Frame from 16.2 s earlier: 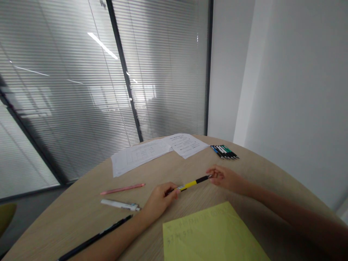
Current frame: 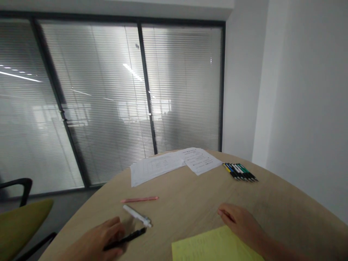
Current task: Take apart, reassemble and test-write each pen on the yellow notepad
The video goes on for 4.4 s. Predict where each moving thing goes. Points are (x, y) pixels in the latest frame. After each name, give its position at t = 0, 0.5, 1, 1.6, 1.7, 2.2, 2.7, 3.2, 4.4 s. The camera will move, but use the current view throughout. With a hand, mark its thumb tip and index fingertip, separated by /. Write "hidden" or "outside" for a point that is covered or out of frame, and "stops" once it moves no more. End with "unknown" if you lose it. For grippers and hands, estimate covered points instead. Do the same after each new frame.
black mechanical pencil: (129, 240) (137, 238) (182, 218) (174, 197) (174, 197) (172, 194) (172, 194) (178, 199) (180, 200)

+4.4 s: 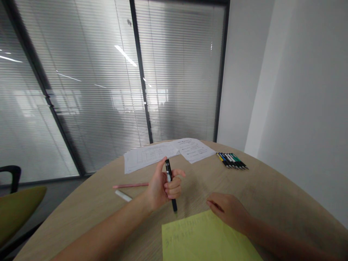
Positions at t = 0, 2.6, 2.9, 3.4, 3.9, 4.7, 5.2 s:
black mechanical pencil: (171, 186) (224, 217) (225, 216) (229, 210) (228, 199) (215, 187) (234, 180)
right hand: (210, 202)/(209, 208) (200, 221)/(207, 226) (204, 222)/(209, 225) (202, 213)/(209, 217) (211, 191)/(211, 207) (223, 176)/(213, 187) (244, 157)/(241, 180)

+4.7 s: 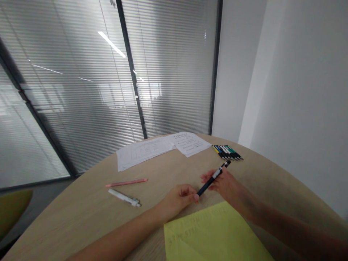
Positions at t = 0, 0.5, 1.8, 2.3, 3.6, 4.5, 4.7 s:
black mechanical pencil: (213, 179) (231, 171) (221, 176) (211, 201) (197, 183) (197, 177) (197, 178)
left hand: (201, 197)/(197, 203) (190, 193)/(191, 191) (191, 195)/(191, 181) (206, 212)/(204, 208) (187, 189)/(185, 191) (184, 177)/(180, 188) (183, 177)/(180, 187)
right hand: (221, 168)/(210, 179) (240, 148)/(238, 171) (217, 178)/(218, 174) (209, 191)/(208, 195) (214, 173)/(220, 185) (213, 177)/(213, 176) (212, 175)/(211, 173)

